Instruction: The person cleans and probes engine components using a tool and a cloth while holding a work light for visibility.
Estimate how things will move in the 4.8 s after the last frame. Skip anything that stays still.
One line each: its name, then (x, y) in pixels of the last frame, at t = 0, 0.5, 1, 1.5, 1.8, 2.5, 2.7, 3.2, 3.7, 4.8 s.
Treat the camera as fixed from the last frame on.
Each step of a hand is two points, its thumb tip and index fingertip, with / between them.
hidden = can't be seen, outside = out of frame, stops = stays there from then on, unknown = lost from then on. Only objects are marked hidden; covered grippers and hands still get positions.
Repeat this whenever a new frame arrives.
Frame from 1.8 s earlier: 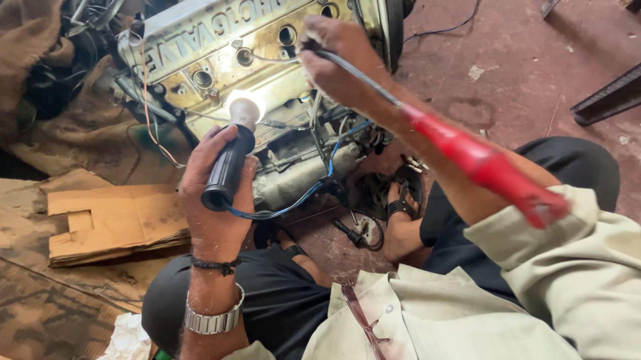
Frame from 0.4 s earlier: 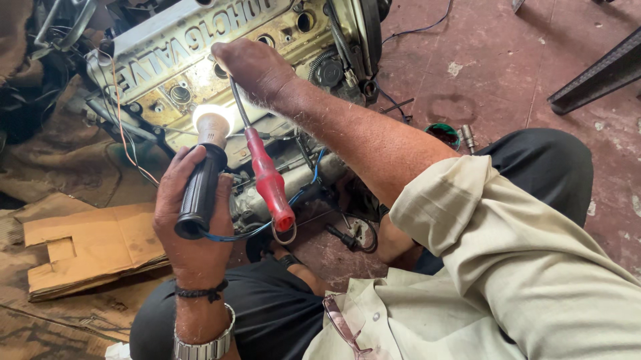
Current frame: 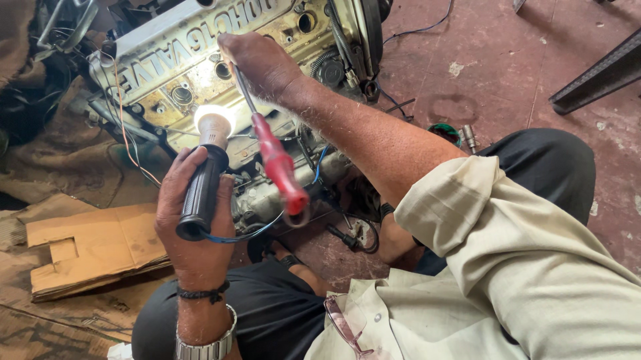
work light with black handle and bulb: (207, 172) (209, 171) (209, 172) (210, 171) (210, 171) (210, 172) (213, 172) (231, 171) stops
flexible pickup tool with red handle: (244, 90) (245, 98) (257, 72) (277, 90) (270, 123) (266, 83) (265, 94) (246, 89) (254, 68) (247, 67)
left hand: (231, 179)/(201, 151) (230, 179)/(202, 152) (232, 179)/(204, 153) (233, 178)/(205, 151) (233, 178)/(206, 152) (233, 179)/(205, 152) (233, 180)/(207, 153) (250, 178)/(227, 150) stops
right hand: (231, 55)/(230, 49) (231, 60)/(231, 56) (237, 56)/(239, 56) (249, 69)/(249, 69) (250, 87)/(250, 80) (244, 61)/(248, 59) (245, 72)/(248, 66) (232, 60)/(235, 60) (236, 52)/(237, 56) (237, 48)/(241, 58)

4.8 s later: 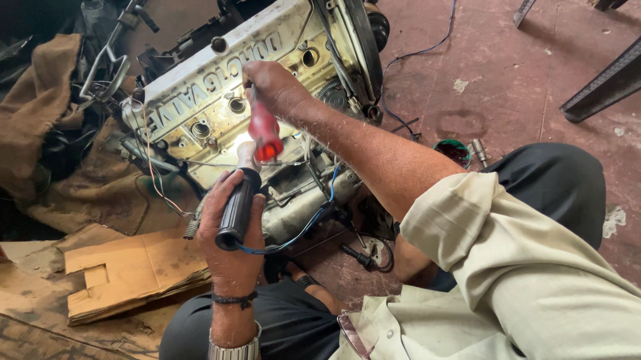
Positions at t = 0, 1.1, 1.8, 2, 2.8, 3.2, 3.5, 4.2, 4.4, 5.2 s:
flexible pickup tool with red handle: (254, 95) (277, 163) (270, 150) (268, 133) (286, 134) (283, 151) (286, 130) (268, 115) (270, 107) (255, 109)
right hand: (246, 78)/(249, 87) (266, 132)/(257, 115) (258, 112)/(255, 106) (255, 107)/(253, 98) (263, 115)/(266, 112) (264, 122)/(264, 111) (259, 108)/(260, 106) (252, 98)/(252, 92) (253, 92)/(255, 88) (244, 89)/(248, 88)

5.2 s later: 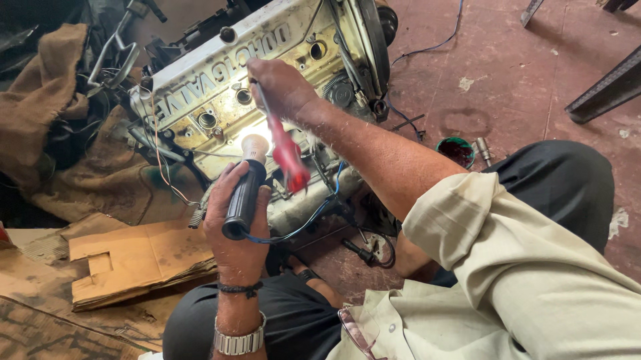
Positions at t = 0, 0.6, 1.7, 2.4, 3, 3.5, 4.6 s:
flexible pickup tool with red handle: (263, 100) (266, 82) (296, 134) (273, 92) (293, 99) (436, 91) (430, 54)
right hand: (253, 80)/(256, 79) (254, 66)/(256, 77) (273, 108)/(276, 102) (262, 92)/(267, 82) (273, 84)/(274, 85) (417, 83)/(408, 88) (397, 47)/(395, 48)

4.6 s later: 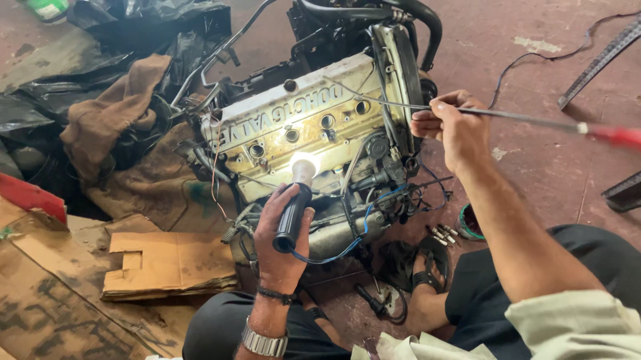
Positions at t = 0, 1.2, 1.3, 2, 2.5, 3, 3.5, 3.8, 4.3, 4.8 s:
work light with black handle and bulb: (296, 202) (257, 186) (255, 187) (263, 173) (222, 162) (195, 137) (198, 107) (204, 105) (238, 112) (236, 137)
flexible pickup tool with red handle: (466, 111) (516, 134) (517, 134) (524, 125) (544, 131) (535, 128) (522, 118) (515, 119) (519, 118) (533, 121)
left hand: (310, 211)/(295, 186) (258, 175)/(271, 182) (259, 177)/(272, 186) (249, 186)/(257, 183) (245, 186)/(221, 174) (223, 132)/(205, 121) (216, 64)/(208, 68) (214, 58)/(206, 71) (240, 63)/(233, 69) (242, 98)/(213, 91)
right hand: (437, 101)/(435, 102) (509, 124)/(504, 122) (510, 123)/(504, 122) (523, 114)/(517, 113) (540, 121)/(536, 120) (532, 120)/(528, 120) (523, 116)/(521, 119) (517, 114)/(510, 117) (519, 112)/(512, 116) (529, 113)/(524, 116)

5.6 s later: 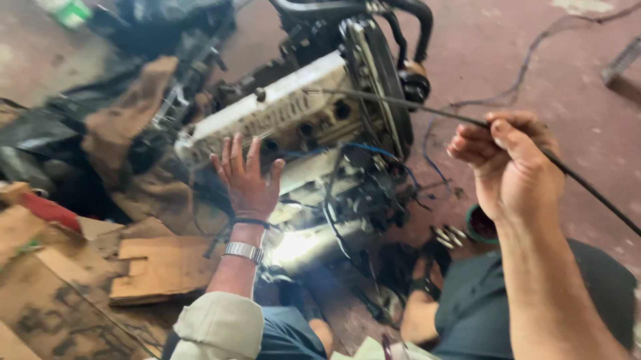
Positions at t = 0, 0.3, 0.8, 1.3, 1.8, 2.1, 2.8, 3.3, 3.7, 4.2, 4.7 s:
flexible pickup tool with red handle: (511, 133) (513, 138) (545, 134) (539, 149) (570, 153) (585, 179) (558, 250) (553, 262) (521, 261) (509, 259) (535, 291)
dark grey cloth rag: (394, 265) (394, 265) (384, 256) (386, 261) (414, 273) (406, 272) (331, 236) (357, 302) (286, 312) outside (280, 291)
left hand: (281, 160)/(257, 139) (395, 291)/(391, 282) (385, 302)/(391, 292) (402, 277)/(394, 274) (405, 267)/(402, 265) (365, 248)/(368, 235) (293, 208)/(305, 196) (332, 258)/(339, 249) (306, 289)/(293, 274) (279, 276)/(315, 268) (245, 241)/(266, 238)
right hand: (503, 124)/(498, 121) (504, 124)/(496, 127) (552, 138)/(545, 148) (545, 145)/(532, 152) (575, 152)/(565, 160) (601, 180)/(586, 188) (567, 245)/(545, 245) (558, 256)/(533, 248) (522, 262)/(497, 253) (498, 259)/(476, 256) (557, 299)/(533, 288)

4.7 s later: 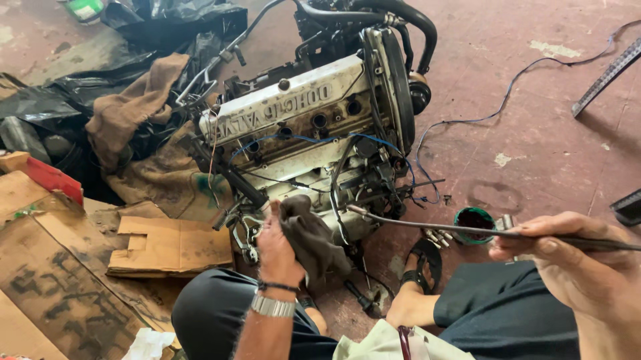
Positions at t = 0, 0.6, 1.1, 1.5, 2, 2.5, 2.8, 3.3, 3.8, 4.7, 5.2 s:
work light with black handle and bulb: (252, 195) (252, 195) (252, 195) (252, 195) (252, 195) (252, 195) (252, 195) (252, 195) (248, 190) (250, 184) (242, 175)
flexible pickup tool with red handle: (531, 237) (485, 256) (516, 232) (562, 158) (598, 177) (582, 215) (551, 216) (552, 207) (577, 227) (568, 209) (543, 108)
dark grey cloth rag: (312, 238) (342, 218) (365, 168) (369, 64) (360, 70) stops
left hand: (272, 204)/(290, 204) (329, 208)/(330, 201) (339, 136)/(339, 135) (357, 62)/(331, 42) (292, 129)/(288, 115) (203, 194)/(178, 188) (227, 196)/(204, 176) (246, 212)/(240, 220) (252, 208)/(250, 211) (263, 178)/(250, 189) (257, 175)/(242, 165)
right hand: (547, 242)/(529, 234) (469, 260)/(460, 244) (493, 231)/(490, 216) (552, 161)/(549, 156) (580, 170)/(574, 172) (527, 207)/(524, 209) (500, 205)/(497, 206) (514, 198)/(512, 199) (548, 215)/(547, 217) (559, 204)/(557, 209) (532, 91)/(524, 99)

